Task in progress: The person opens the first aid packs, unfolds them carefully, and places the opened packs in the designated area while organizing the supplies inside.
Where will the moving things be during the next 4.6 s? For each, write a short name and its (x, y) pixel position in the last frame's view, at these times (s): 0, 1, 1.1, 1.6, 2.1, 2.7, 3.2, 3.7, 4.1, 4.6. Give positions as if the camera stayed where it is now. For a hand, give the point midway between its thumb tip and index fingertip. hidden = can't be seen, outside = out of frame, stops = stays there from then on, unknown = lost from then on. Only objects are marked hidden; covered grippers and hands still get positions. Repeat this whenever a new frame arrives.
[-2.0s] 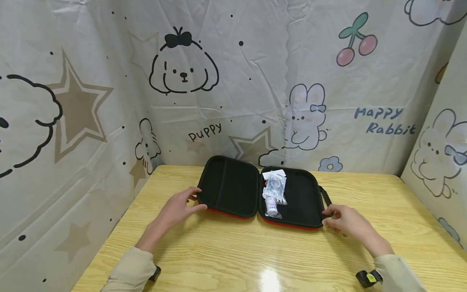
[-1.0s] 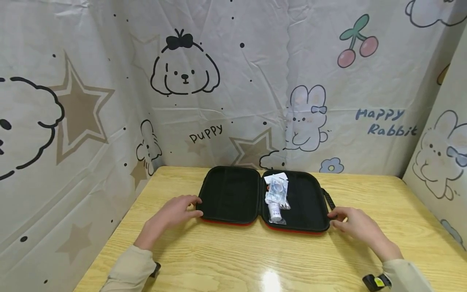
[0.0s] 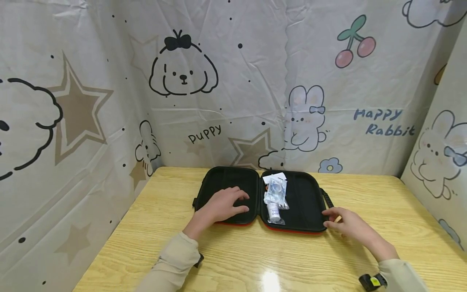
wrapped white gauze roll: (274, 212) (274, 212) (274, 212) (275, 209) (258, 200) (219, 192) (202, 193) (209, 202) (215, 205) (218, 206)
left hand: (247, 202) (275, 207) (274, 208) (273, 208) (256, 198) (218, 191) (204, 190) (211, 200) (214, 202) (215, 202)

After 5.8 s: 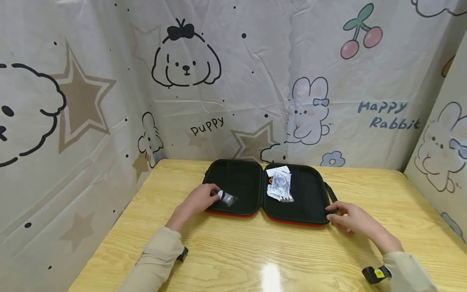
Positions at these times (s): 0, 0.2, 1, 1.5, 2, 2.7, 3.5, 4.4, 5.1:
wrapped white gauze roll: (226, 197) (229, 199) (235, 200) (238, 201) stops
left hand: (221, 193) (222, 196) (228, 189) (226, 186) (231, 188) (240, 185) (261, 178) (279, 175) (280, 181)

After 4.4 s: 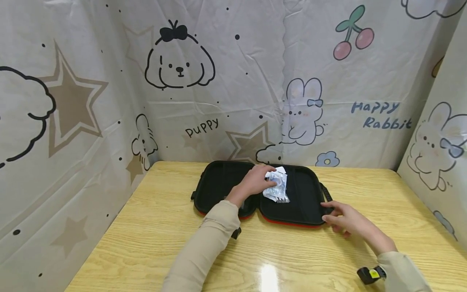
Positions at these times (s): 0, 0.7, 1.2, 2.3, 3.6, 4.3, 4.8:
tape roll in clear wrapper: (277, 182) (277, 183) (276, 183) (272, 176) (230, 173) (211, 181) (208, 188)
left hand: (274, 176) (276, 182) (274, 183) (270, 176) (228, 169) (211, 177) (208, 182)

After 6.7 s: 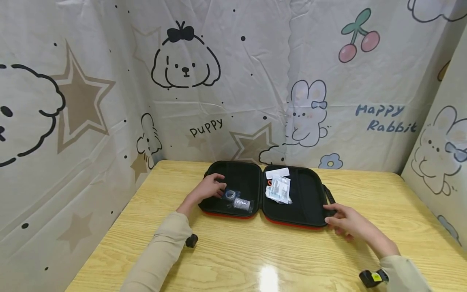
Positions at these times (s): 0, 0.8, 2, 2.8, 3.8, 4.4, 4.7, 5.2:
tape roll in clear wrapper: (231, 195) (235, 195) (240, 194) stops
teal and white sachet: (279, 190) (279, 190) (279, 190) (279, 190) (281, 190) (280, 190) (280, 187) (273, 181)
left hand: (225, 180) (227, 178) (230, 171) (255, 173) (273, 189) (275, 195) (276, 191) (268, 179)

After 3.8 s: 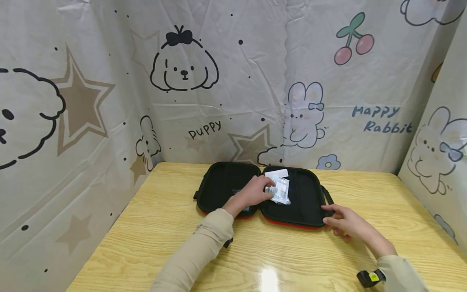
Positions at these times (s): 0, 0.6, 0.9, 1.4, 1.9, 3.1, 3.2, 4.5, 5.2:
teal and white sachet: (279, 191) (279, 190) (278, 188) (271, 182) (261, 174) (214, 164) (212, 167) (208, 180) (221, 183)
left hand: (272, 190) (273, 196) (275, 191) (266, 180) (251, 167) (204, 158) (202, 160) (200, 176) (212, 181)

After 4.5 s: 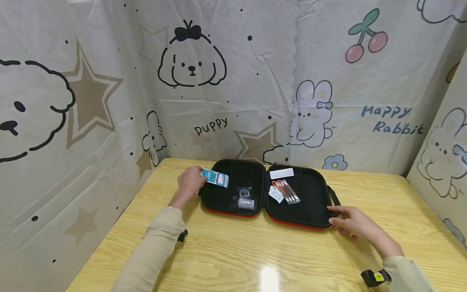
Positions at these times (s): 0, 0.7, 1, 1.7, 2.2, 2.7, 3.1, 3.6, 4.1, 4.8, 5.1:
teal and white sachet: (215, 178) (228, 180) (235, 182) (238, 179) (244, 176) (244, 171) stops
left hand: (205, 172) (217, 178) (223, 179) (225, 178) (230, 176) (227, 172) (229, 171) (241, 169) (263, 169) (275, 168) (275, 172)

